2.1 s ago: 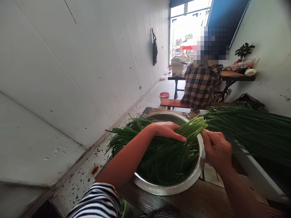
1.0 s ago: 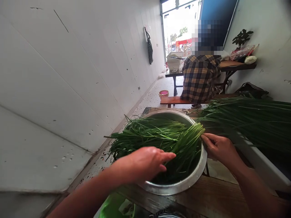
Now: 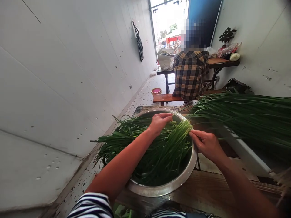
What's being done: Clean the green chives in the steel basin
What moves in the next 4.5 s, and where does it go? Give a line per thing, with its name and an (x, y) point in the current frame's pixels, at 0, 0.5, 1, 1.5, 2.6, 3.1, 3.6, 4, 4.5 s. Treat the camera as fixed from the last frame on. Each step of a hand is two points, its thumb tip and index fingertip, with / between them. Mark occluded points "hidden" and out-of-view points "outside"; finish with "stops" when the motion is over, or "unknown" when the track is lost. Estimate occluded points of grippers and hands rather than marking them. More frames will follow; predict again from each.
left hand: (174, 116)/(174, 115) (174, 116)/(175, 114) (175, 116)/(174, 114) (174, 116)/(174, 114) (174, 116)/(175, 114) (174, 116)/(175, 114) (175, 117)/(176, 114) (175, 118)/(176, 115) (169, 124)/(170, 125)

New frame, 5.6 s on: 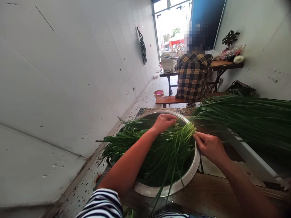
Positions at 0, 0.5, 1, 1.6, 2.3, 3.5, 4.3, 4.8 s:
left hand: (175, 120)/(178, 119) (171, 114)/(171, 109) (177, 115)/(178, 115) stops

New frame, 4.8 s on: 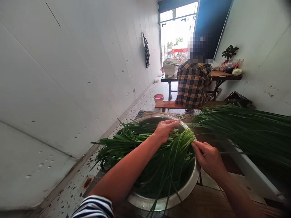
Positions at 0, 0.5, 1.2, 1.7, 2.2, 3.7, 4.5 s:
left hand: (181, 122)/(180, 122) (188, 128)/(187, 128) (164, 127)/(169, 127) (166, 128)/(169, 129) (163, 130)/(166, 130) (176, 124)/(179, 123) (177, 125)/(179, 122)

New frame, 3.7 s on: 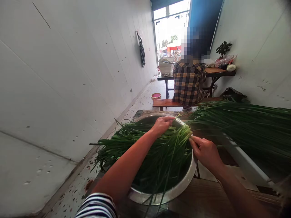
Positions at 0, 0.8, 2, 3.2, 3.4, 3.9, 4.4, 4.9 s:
left hand: (173, 121)/(176, 120) (174, 122)/(176, 119) (174, 122)/(176, 119) (178, 129)/(182, 128) (170, 125)/(174, 123) unknown

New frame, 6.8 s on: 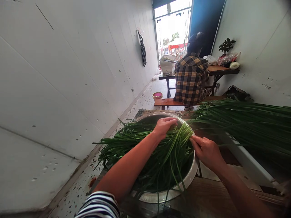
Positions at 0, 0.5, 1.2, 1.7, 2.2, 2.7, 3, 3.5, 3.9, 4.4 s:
left hand: (179, 120)/(178, 120) (179, 119)/(178, 119) (178, 120)/(178, 120) (179, 119)/(178, 119) (178, 121)/(179, 120) (178, 120)/(178, 120) (179, 120)/(178, 120) (179, 120)/(179, 119) (179, 121)/(180, 120) (181, 134)/(181, 130)

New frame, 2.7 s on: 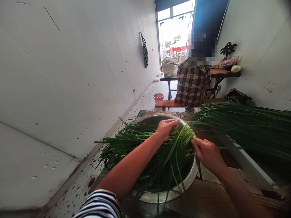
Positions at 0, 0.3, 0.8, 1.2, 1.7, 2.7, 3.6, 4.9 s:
left hand: (179, 121)/(179, 122) (180, 121)/(179, 121) (180, 122)/(180, 120) (180, 123)/(181, 121) (182, 135)/(182, 132) (174, 134)/(176, 133) (174, 124)/(176, 124) (179, 123)/(179, 121)

